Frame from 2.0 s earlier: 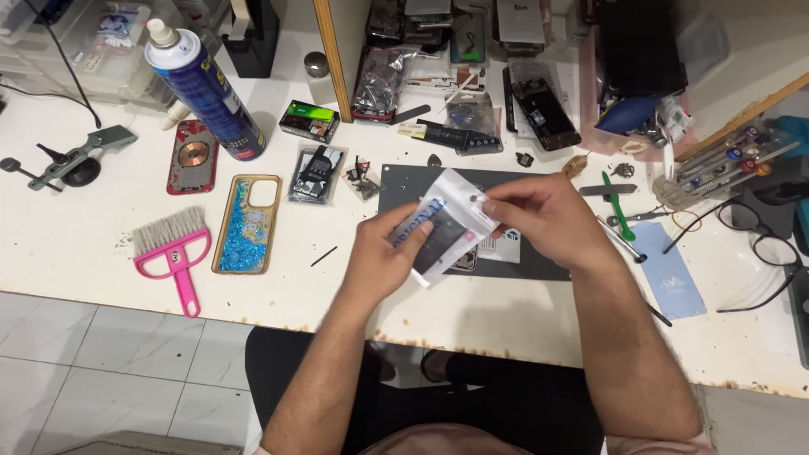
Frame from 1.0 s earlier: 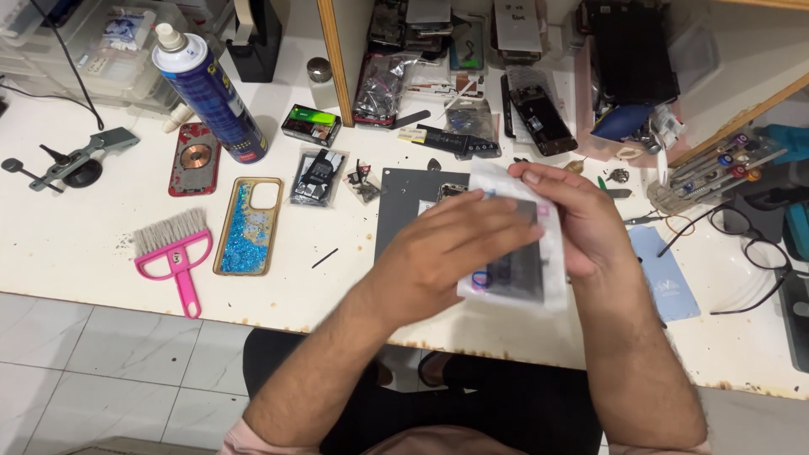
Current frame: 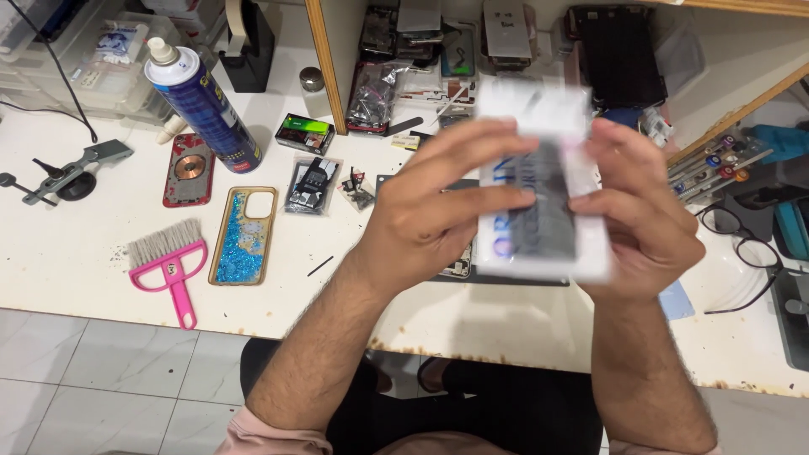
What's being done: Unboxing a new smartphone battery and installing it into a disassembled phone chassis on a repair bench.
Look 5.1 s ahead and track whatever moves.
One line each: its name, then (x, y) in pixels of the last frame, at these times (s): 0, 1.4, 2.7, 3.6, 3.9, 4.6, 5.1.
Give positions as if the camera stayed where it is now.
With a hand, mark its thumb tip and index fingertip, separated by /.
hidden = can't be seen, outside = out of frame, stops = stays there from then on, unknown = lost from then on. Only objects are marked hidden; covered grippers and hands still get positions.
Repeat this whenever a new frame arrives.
white Original Accessories pouch: (538, 181) (522, 210) (422, 262) (417, 250) (411, 245) (410, 250) (412, 231)
black phone battery: (541, 202) (517, 208) hidden hidden hidden hidden (406, 237)
left hand: (498, 198)/(529, 192) (446, 211)/(476, 176) (422, 241)/(422, 278) (404, 234)/(398, 271) (407, 225)/(395, 261) (404, 236)/(385, 268) (415, 265)/(408, 194)
right hand: (564, 200)/(575, 197) (557, 214)/(556, 208) (430, 271)/(430, 256) (417, 254)/(415, 248) (410, 249)/(411, 235) (425, 235)/(405, 240) (445, 225)/(430, 212)

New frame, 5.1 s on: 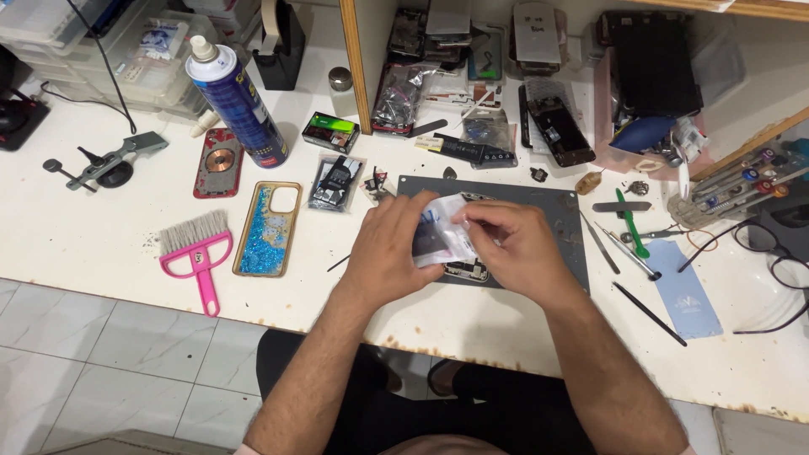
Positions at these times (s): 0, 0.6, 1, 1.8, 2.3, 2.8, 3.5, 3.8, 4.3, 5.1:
white Original Accessories pouch: (435, 231) (431, 240) (431, 244) (426, 238) (399, 237) (367, 231) (342, 223) (336, 224) (269, 176) (242, 222)
black phone battery: (429, 236) (435, 244) (438, 242) (444, 238) (447, 243) (441, 231) (452, 212) (455, 209) (479, 201) (483, 219)
clear plastic battery sleeve: hidden hidden hidden (451, 241) (453, 243) (442, 233) (448, 214) (449, 211) (478, 201) (482, 219)
left hand: (436, 266)/(433, 195) (440, 272)/(455, 208) (437, 271)/(463, 207) (432, 266)/(457, 202) (455, 267)/(466, 213) (439, 264)/(448, 197) (429, 253)/(430, 186) (418, 253)/(419, 184) (302, 177)/(251, 146) (436, 220)/(433, 202)
right hand: (469, 226)/(455, 213) (460, 243)/(453, 232) (451, 250)/(445, 244) (461, 240)/(455, 231) (458, 241)/(452, 233) (461, 228)/(456, 227) (480, 210)/(475, 210) (489, 206)/(484, 205) (511, 198)/(508, 199) (507, 189)/(502, 191)

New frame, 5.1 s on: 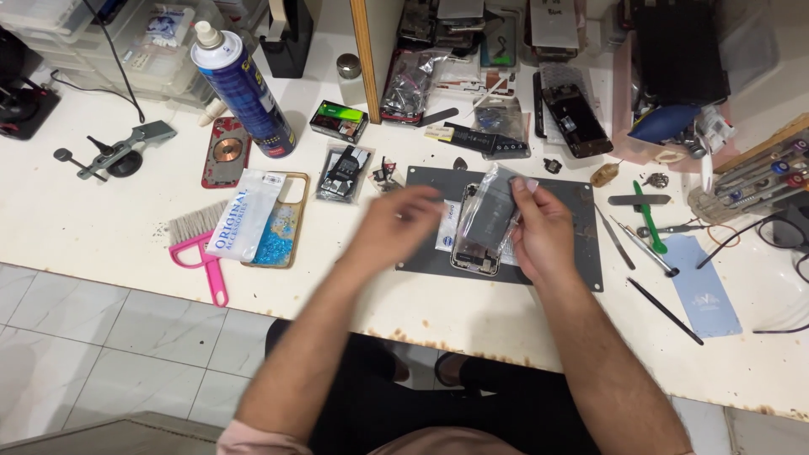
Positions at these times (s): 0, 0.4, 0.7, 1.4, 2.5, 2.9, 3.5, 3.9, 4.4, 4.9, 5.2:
black phone battery: (492, 212) (491, 200) (489, 202) (488, 213) (485, 214) (491, 219) (493, 224) (492, 225) (487, 220) (490, 220) (532, 362)
clear plastic battery sleeve: (490, 212) (491, 194) (489, 197) (491, 208) (487, 210) (493, 216) (498, 218) (498, 220) (494, 215) (499, 217) (563, 350)
left hand: (443, 213)/(440, 194) (490, 205)/(491, 196) (487, 205)/(490, 189) (499, 213)/(504, 207) (494, 204)/(497, 201) (503, 218)/(504, 208) (495, 219)/(503, 218) (494, 228)/(505, 216) (482, 228)/(500, 202) (484, 231)/(493, 205) (525, 325)/(539, 325)
right hand: (518, 181)/(512, 184) (521, 205)/(518, 185) (511, 218)/(510, 202) (511, 213)/(525, 188) (512, 208)/(510, 210) (531, 198)/(527, 200) (532, 201)/(532, 195) (536, 200)/(537, 194) (521, 212)/(522, 195) (526, 214)/(533, 192) (575, 297)/(599, 284)

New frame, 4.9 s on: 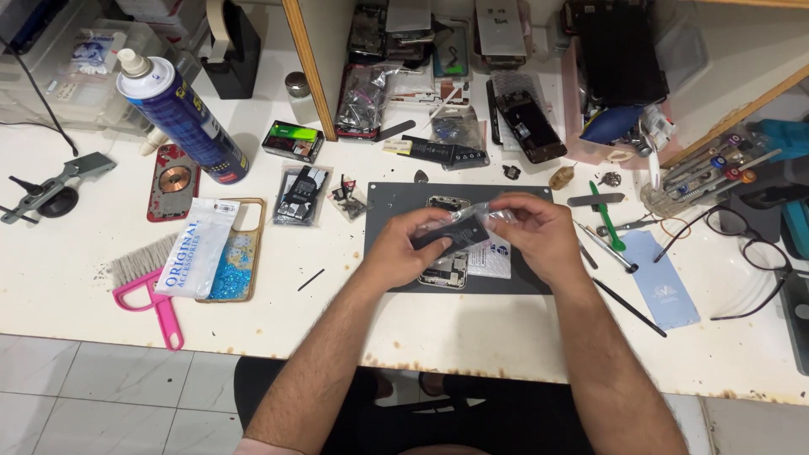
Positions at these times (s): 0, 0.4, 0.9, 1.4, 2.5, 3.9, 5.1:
black phone battery: (451, 235) (491, 398) hidden hidden (470, 260) (505, 220) (503, 215)
clear plastic battery sleeve: (460, 231) (521, 383) hidden hidden (478, 258) (443, 237) (229, 212)
left hand: (446, 247)/(453, 221) (480, 360)/(496, 357) outside (538, 438)/(569, 419) (466, 268)/(472, 239) (440, 255)/(445, 231) (263, 213)/(228, 192)
right hand: (487, 226)/(492, 203) (531, 322)/(553, 306) unknown

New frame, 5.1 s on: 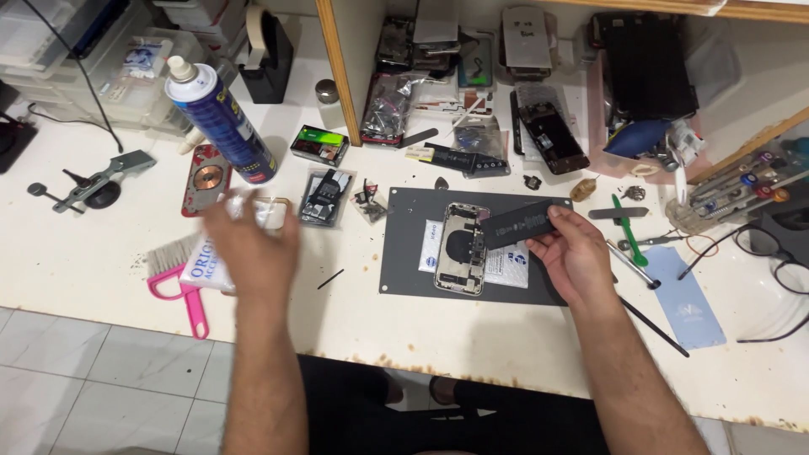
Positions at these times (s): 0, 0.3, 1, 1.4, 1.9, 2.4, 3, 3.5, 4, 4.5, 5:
black phone battery: (521, 224) (507, 234) (474, 215) (481, 216) (480, 230) (476, 230) (485, 207) (479, 210) (477, 212) (472, 215) (471, 217)
clear plastic battery sleeve: (257, 210) (249, 225) stops
left hand: (288, 213)/(257, 191) (474, 241)/(470, 207) (474, 218)/(479, 207) (480, 218)/(482, 197) (474, 232)/(499, 207) (468, 239)/(497, 210) (486, 232)/(473, 189) (481, 229)/(471, 183) (485, 239)/(470, 187) (483, 238)/(467, 191) (480, 241)/(467, 195)
right hand: (557, 212)/(549, 213) (529, 212)/(527, 207) (500, 239)/(500, 216) (488, 242)/(497, 220) (479, 267)/(501, 228) (483, 263)/(493, 238) (494, 239)/(501, 219) (497, 233)/(501, 218) (495, 237)/(497, 222) (490, 239)/(487, 225) (486, 237)/(486, 230)

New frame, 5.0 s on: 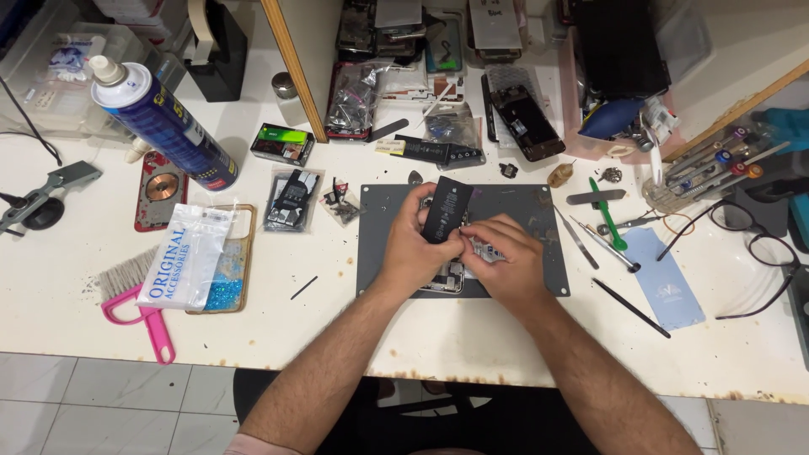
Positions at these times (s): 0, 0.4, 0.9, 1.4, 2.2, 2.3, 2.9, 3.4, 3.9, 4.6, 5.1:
black phone battery: (445, 212) (439, 204) (433, 210) (433, 208) (441, 215) (442, 216) (461, 220) (481, 204) (444, 238) stops
open phone chassis: (444, 265) (444, 265) (444, 265) (444, 265) (444, 265) (444, 265) (444, 265) (424, 238) (419, 236) (437, 238) (439, 237)
left hand: (456, 237)/(439, 189) (456, 231)/(435, 183) (435, 215)/(422, 179) (425, 211)/(418, 178) (432, 216)/(429, 189) (434, 218)/(432, 191) (435, 241)/(436, 202) (428, 290)/(429, 240) (432, 274)/(427, 235) (432, 279)/(434, 209) (434, 280)/(434, 217)
right hand: (462, 234)/(460, 227) (474, 232)/(475, 225) (554, 253)/(549, 239) (553, 271)/(542, 260) (455, 266)/(476, 172) (449, 268)/(458, 172) (462, 269)/(479, 183) (474, 250)/(504, 166) (455, 281)/(445, 209) (452, 280)/(439, 210) (475, 254)/(464, 228)

